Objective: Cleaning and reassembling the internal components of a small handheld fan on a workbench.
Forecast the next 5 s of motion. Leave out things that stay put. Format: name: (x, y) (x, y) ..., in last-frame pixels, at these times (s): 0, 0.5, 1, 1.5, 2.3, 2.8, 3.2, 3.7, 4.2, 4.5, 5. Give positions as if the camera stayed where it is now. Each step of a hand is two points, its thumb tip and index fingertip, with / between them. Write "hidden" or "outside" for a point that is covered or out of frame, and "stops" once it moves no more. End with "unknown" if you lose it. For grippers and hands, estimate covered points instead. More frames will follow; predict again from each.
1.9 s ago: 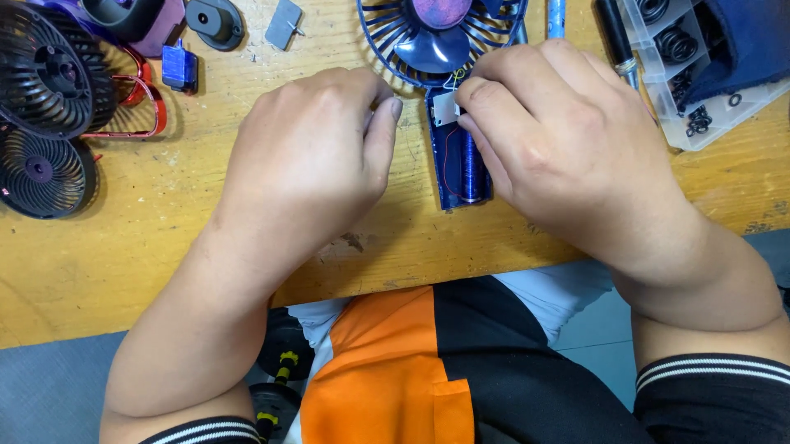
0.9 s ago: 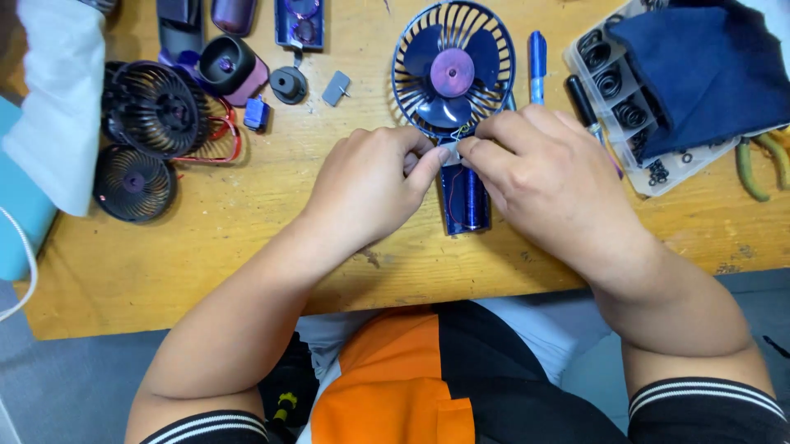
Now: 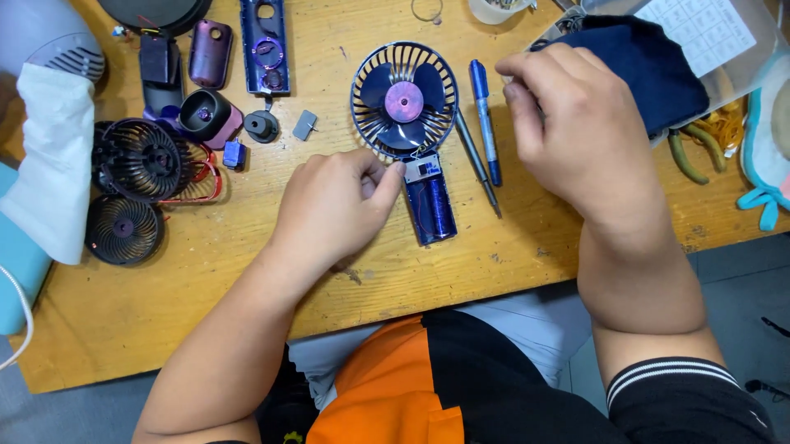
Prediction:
dark gray precision screwdriver: (475, 158) (476, 158) (500, 122) (519, 96) (517, 98) (516, 102) (514, 101) (541, 80) (540, 93) (528, 101) (519, 108)
tiny screw: hidden hidden hidden hidden hidden hidden hidden hidden (406, 140) (401, 142) (392, 146)
left hand: (400, 169)/(383, 196) (423, 231)/(380, 248) (307, 137)/(289, 130) (288, 139)/(307, 136) (303, 137)/(308, 125) (323, 129)/(321, 128) (336, 131)/(330, 132) (367, 138)/(373, 123) (399, 150)/(364, 105) (400, 152)/(362, 111) (400, 153)/(367, 117)
right hand: (515, 86)/(505, 69) (454, 149)/(486, 153) (509, 115)/(518, 132) (536, 82)/(546, 110) (524, 96)/(527, 105) (522, 98)/(526, 105) (518, 100)/(523, 104) (545, 78)/(550, 46) (543, 97)/(566, 61) (529, 107)/(553, 75) (519, 105)/(533, 90)

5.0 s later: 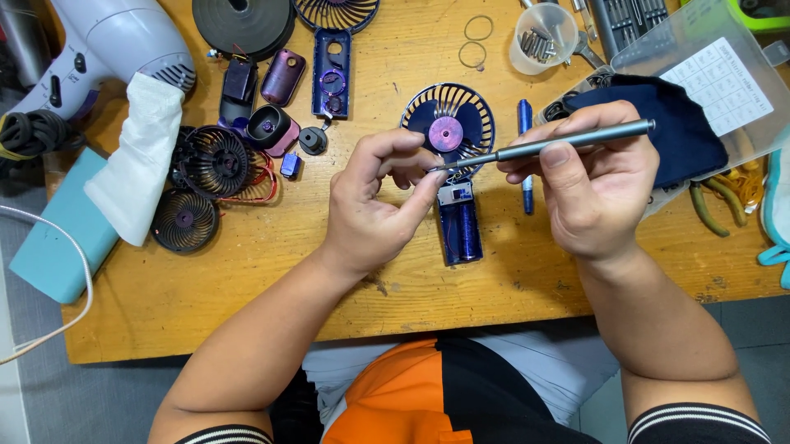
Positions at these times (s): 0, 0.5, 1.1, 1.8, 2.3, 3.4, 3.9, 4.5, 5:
dark gray precision screwdriver: (552, 144) (567, 152) (544, 179) (516, 181) (506, 182) (509, 176) (511, 184) stops
tiny screw: (434, 169) (452, 170) (487, 178) (478, 176) hidden hidden hidden hidden hidden
left hand: (440, 176)/(417, 143) (461, 195)/(441, 147) (467, 251)/(449, 203) stops
right hand: (550, 144)/(563, 132) (551, 150)/(570, 139) (502, 184)/(531, 168) (485, 185)/(507, 169) (478, 186)/(498, 175) (494, 182)/(488, 170) (488, 195)/(495, 181) (478, 210)/(506, 185) (485, 204)/(496, 165)

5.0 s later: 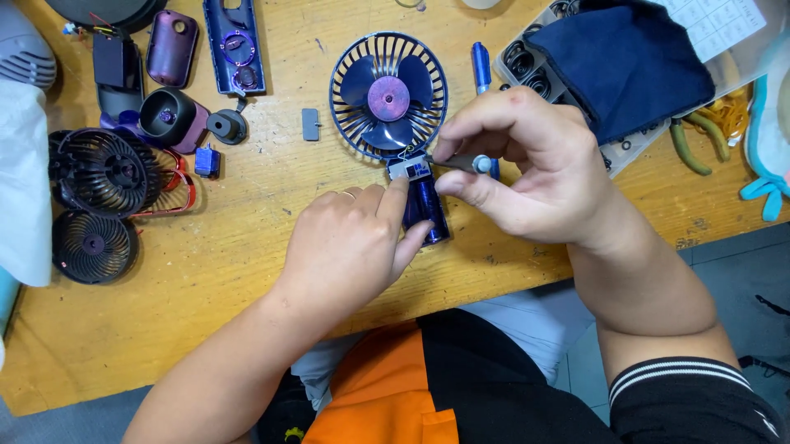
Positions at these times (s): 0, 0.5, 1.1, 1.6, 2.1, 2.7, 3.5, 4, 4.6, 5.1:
dark gray precision screwdriver: (462, 162) (459, 170) (461, 153) (465, 157) (462, 166) (465, 155) (515, 114) (509, 117) (513, 121) (498, 130)
left hand: (427, 226)/(399, 181) (427, 225)/(399, 184) (428, 225)/(400, 177) (428, 225)/(400, 177) (427, 229)/(400, 178) (427, 227)/(401, 177) (325, 128)/(304, 113) (317, 118)/(307, 125) (315, 133)/(304, 120) (312, 125)/(309, 128)
right hand: (439, 185)/(447, 136) (437, 194)/(449, 149) (450, 160)/(437, 144) (446, 171)/(440, 154) (432, 187)/(451, 163) (436, 168)/(453, 152) (496, 107)/(507, 99) (491, 104)/(501, 102) (492, 107)/(499, 108) (478, 113)/(486, 116)

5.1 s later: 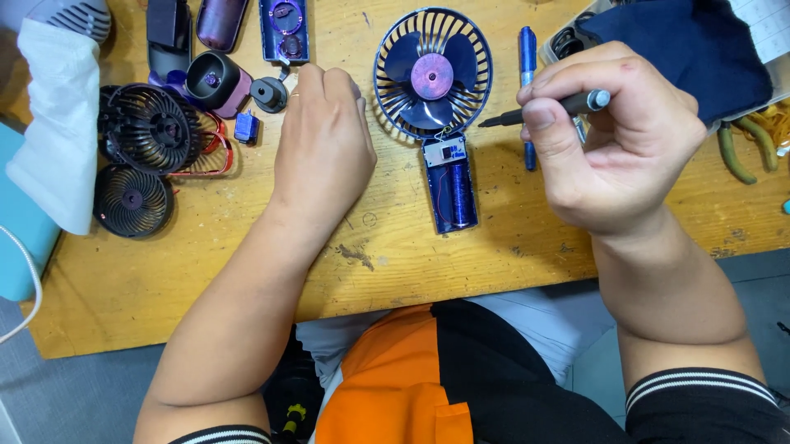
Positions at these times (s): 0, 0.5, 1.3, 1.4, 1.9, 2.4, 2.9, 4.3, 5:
dark gray precision screwdriver: (548, 111) (560, 116) (555, 151) (552, 156) (566, 163) (503, 185) (480, 185) (460, 206) (451, 197)
tiny screw: hidden hidden (424, 127) (425, 127) (439, 140) (431, 151) (420, 154) hidden hidden
left hand: (350, 101)/(346, 104) (410, 121)/(423, 95) (413, 119)/(425, 125) (416, 120)/(426, 128) (429, 125)/(424, 155) (458, 296)/(466, 234) (456, 294)/(461, 243) (461, 284)/(457, 241) (463, 276)/(458, 240)
right hand: (530, 92)/(536, 97) (545, 101)/(549, 103) (582, 168)/(586, 135) (578, 173)/(584, 139) (579, 183)/(588, 146) (481, 211)/(493, 171) (458, 210)/(469, 175) (439, 227)/(451, 189) (448, 197)/(427, 183)

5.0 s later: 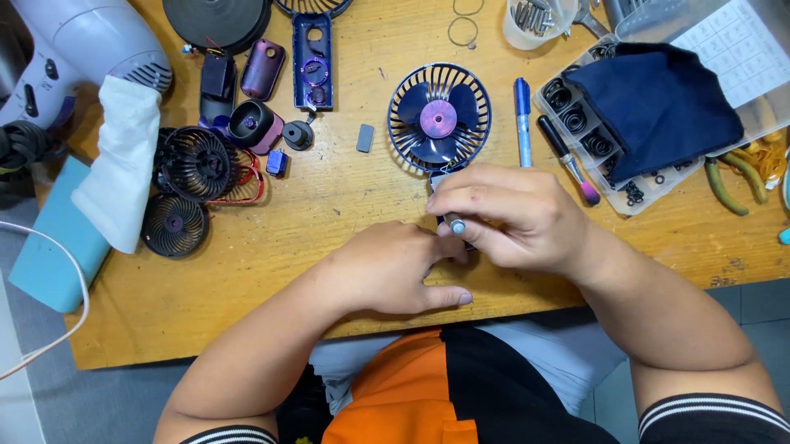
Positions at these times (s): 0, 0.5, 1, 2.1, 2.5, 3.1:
right hand: (450, 222)/(432, 210) (440, 221)/(438, 213) (439, 218)/(440, 211) (441, 224)/(451, 205) (438, 229)/(447, 210) (439, 225)/(443, 214)

